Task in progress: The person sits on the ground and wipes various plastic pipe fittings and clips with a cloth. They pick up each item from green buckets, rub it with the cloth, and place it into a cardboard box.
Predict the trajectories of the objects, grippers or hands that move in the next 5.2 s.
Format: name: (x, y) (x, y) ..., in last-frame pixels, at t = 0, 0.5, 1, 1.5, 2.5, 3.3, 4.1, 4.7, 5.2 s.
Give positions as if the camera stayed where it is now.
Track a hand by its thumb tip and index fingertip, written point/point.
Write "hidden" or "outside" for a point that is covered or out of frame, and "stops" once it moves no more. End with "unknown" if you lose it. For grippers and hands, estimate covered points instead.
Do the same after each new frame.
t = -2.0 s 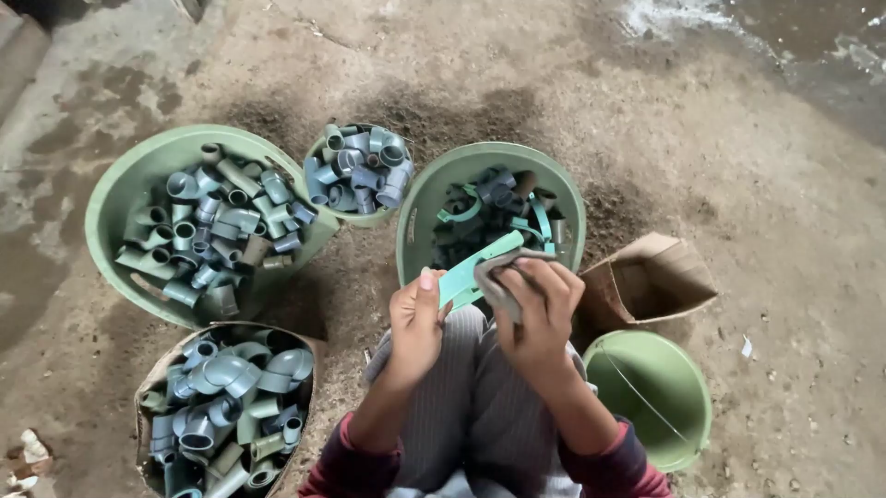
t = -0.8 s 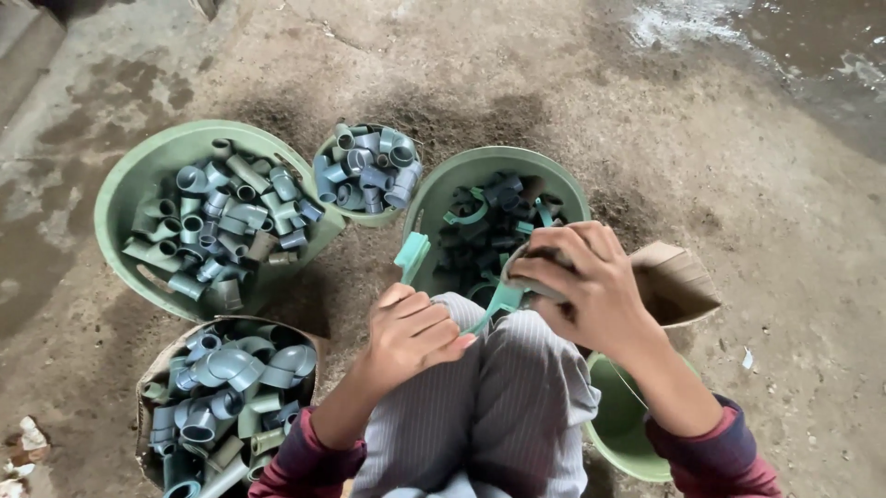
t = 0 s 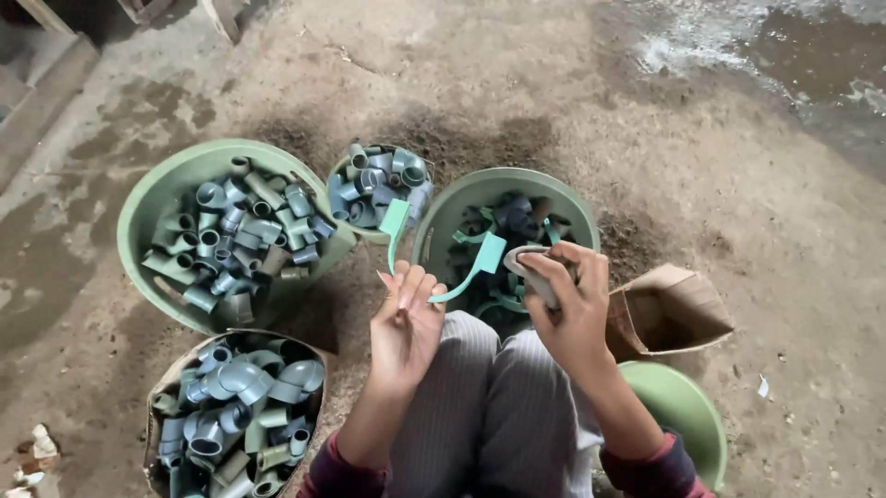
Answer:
grey wiping cloth: (530, 268) (538, 268) (554, 296) (512, 341) (457, 326) (491, 362) (524, 277) (533, 304) (579, 320)
mint green U-shaped clip: (432, 295) (446, 318) (453, 303) (471, 318) (206, 436) (214, 453) stops
mint green U-shaped clip: hidden hidden hidden hidden hidden (480, 321) (496, 278) (500, 342) (468, 333)
left hand: (383, 273)/(397, 287) (398, 283)/(408, 299) (407, 302)/(404, 289) (431, 318)/(424, 304) (183, 453)/(160, 443) (477, 342)/(468, 339) (490, 299)/(496, 292) (474, 354)/(487, 362) (462, 369)/(467, 369)
right hand: (537, 281)/(523, 257) (524, 290)/(510, 271) (555, 304)/(551, 277) (506, 339)/(500, 320) (452, 316)/(450, 295) (488, 360)/(490, 344) (524, 307)/(514, 280) (541, 294)/(522, 279) (599, 317)/(595, 298)

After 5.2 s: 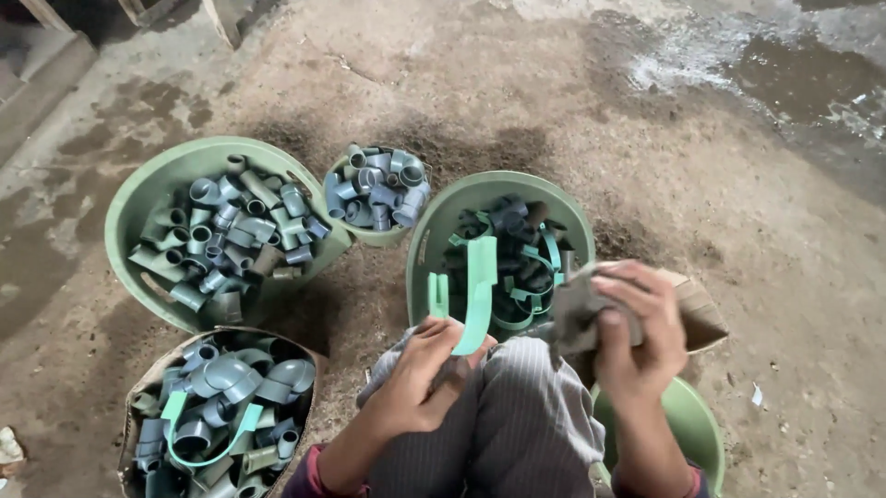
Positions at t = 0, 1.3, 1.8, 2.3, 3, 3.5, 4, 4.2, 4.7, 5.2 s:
grey wiping cloth: (588, 311) (560, 282) (516, 300) (513, 291) (526, 309) (497, 293) (534, 284) (535, 263) (546, 246) (550, 275)
mint green U-shaped clip: (473, 325) (475, 319) (462, 301) (447, 302) (403, 290) (448, 312) (434, 339) (438, 341) (437, 339) (452, 322)
left hand: (469, 361)/(473, 363) (454, 351)/(456, 373) (435, 321)/(433, 366) (416, 320)/(422, 367) (386, 305)/(378, 295) (422, 326)/(424, 310) (419, 339)/(425, 343) (419, 341)/(427, 343) (406, 335)/(412, 341) (407, 324)/(430, 308)
right hand: (609, 307)/(604, 288) (528, 305)/(537, 291) (516, 308)/(512, 294) (480, 306)/(477, 292) (532, 306)/(523, 293) (480, 309)/(482, 290) (507, 314)/(503, 306) (524, 284)/(512, 283) (548, 259)/(539, 245) (510, 322)/(510, 289)

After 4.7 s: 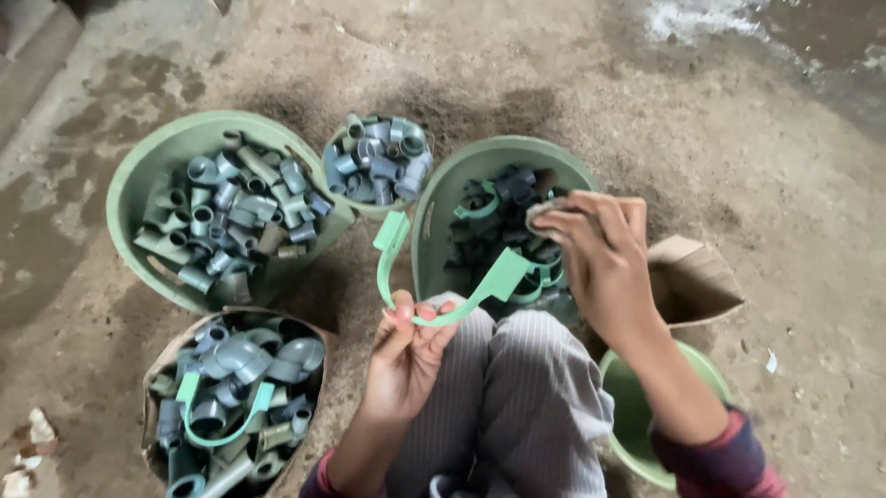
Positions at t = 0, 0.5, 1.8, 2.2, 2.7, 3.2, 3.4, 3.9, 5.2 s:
grey wiping cloth: (548, 219) (552, 249) (531, 247) (482, 277) (541, 248) (536, 214) (515, 263) (503, 257) (527, 238)
mint green U-shaped clip: (436, 318) (453, 299) (475, 302) (461, 296) (466, 290) (468, 305) (464, 308) (470, 301) (459, 287)
left hand: (405, 314)/(411, 321) (407, 302)/(431, 285) (481, 323)/(459, 333) (469, 313)/(457, 328) (469, 316)/(455, 318) (460, 333)/(471, 345) (464, 326)/(474, 340) (479, 313)/(478, 334) (463, 299)/(454, 325)
right hand: (550, 232)/(540, 217) (511, 299)/(510, 265) (522, 275)/(502, 264) (485, 309)/(473, 283) (509, 280)/(493, 268) (555, 235)/(523, 224) (509, 271)/(473, 288) (504, 274)/(487, 267) (515, 241)/(523, 201)

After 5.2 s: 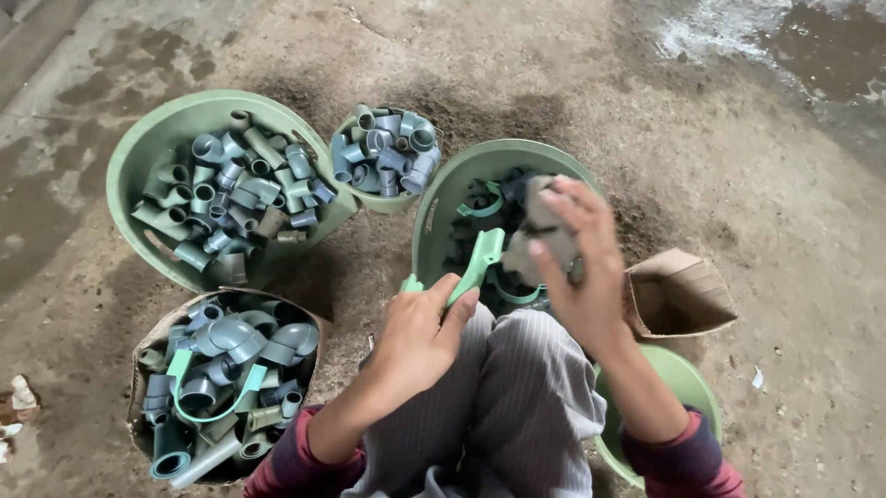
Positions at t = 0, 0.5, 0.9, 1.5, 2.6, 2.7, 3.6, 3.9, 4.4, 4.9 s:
grey wiping cloth: (543, 235) (533, 272) (511, 280) (543, 267) (539, 266) (521, 266) (351, 334) (314, 349) (513, 342) (512, 312)
mint green U-shaped clip: (469, 279) (471, 271) (474, 267) (477, 274) (475, 286) (477, 291) (186, 388) (179, 391) (188, 401) (188, 401)
left hand: (473, 292)/(461, 318) (461, 278)/(460, 314) (462, 279)/(460, 316) (457, 290)/(452, 325) (478, 294)/(474, 327) (482, 302)/(476, 333) (202, 410)/(199, 399) (205, 416)/(190, 395) (438, 348)/(439, 345) (458, 404)/(460, 381)
right hand: (530, 238)/(542, 198) (526, 272)/(528, 244) (496, 295)/(489, 273) (545, 284)/(535, 259) (526, 278)/(507, 271) (501, 280)/(487, 275) (236, 377)/(201, 383) (307, 336)/(266, 335) (499, 329)/(517, 337) (472, 385)/(478, 377)

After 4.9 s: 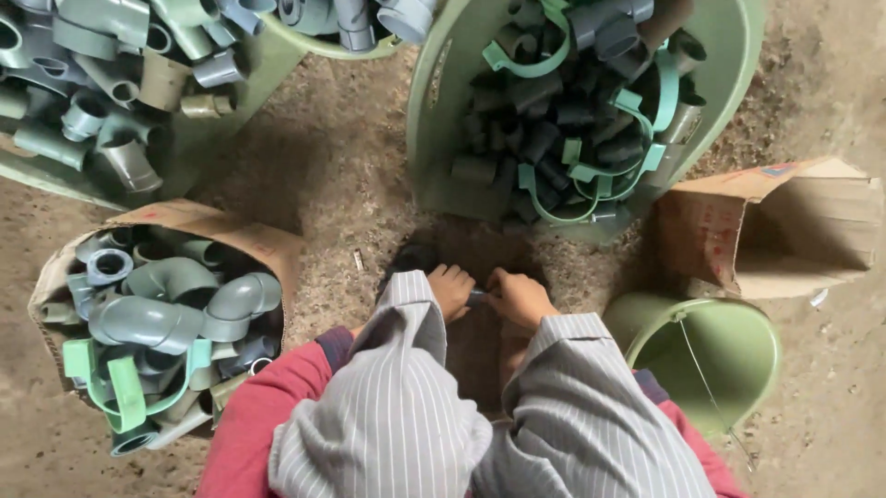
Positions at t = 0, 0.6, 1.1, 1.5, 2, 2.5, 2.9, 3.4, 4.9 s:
grey wiping cloth: (570, 314) (662, 433) (686, 496) (684, 428) outside outside outside outside outside
grey pipe coupling: (476, 296) outside outside hidden hidden hidden hidden hidden hidden
left hand: (467, 307)/(471, 286) (557, 316)/(555, 232) (583, 408)/(634, 423) outside (588, 484)/(532, 458) outside/(597, 459) outside/(530, 481) outside/(517, 492) outside
right hand: (486, 299)/(492, 286) (647, 414)/(664, 398) (680, 472)/(692, 460) (709, 452)/(708, 451) outside outside outside outside outside

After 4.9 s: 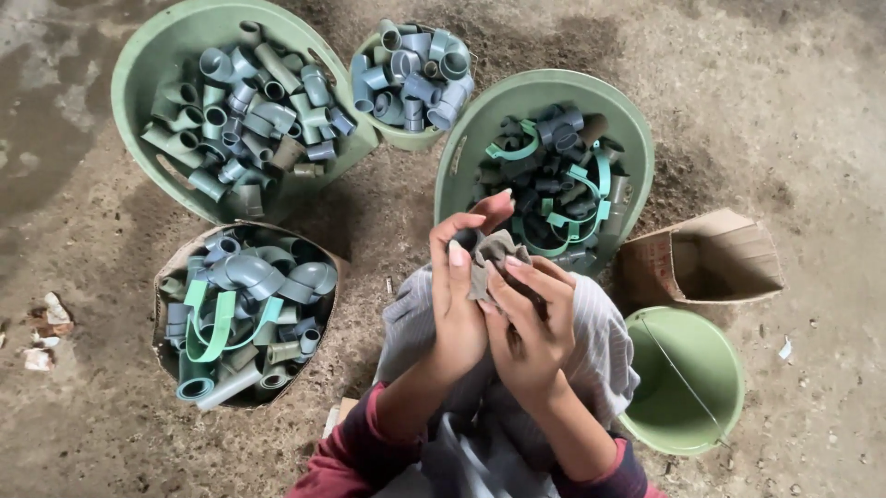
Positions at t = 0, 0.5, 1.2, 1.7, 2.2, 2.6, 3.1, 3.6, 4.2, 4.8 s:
grey wiping cloth: (498, 266) (485, 281) (489, 279) (492, 290) (485, 281) (502, 293) (500, 327) (463, 262) (506, 330) (546, 339)
grey pipe coupling: (467, 252) (445, 270) (449, 268) (449, 279) (454, 250) (451, 269) (453, 279) (436, 243) (462, 259) (478, 278)
left hand: (452, 247)/(481, 222) (408, 228)/(441, 191) (413, 228)/(474, 207) (415, 254)/(464, 236) (459, 253)/(472, 212) (414, 230)/(475, 208) (415, 240)/(453, 228) (387, 226)/(414, 208) (438, 256)/(426, 198) (489, 310)/(466, 247)
right hand: (485, 295)/(490, 271) (479, 266)/(475, 249) (483, 274)/(482, 259) (485, 273)/(486, 261) (487, 278)/(486, 259) (493, 263)/(479, 246) (491, 270)/(474, 239) (471, 274)/(461, 252) (496, 280)/(479, 286) (530, 289)/(520, 302)

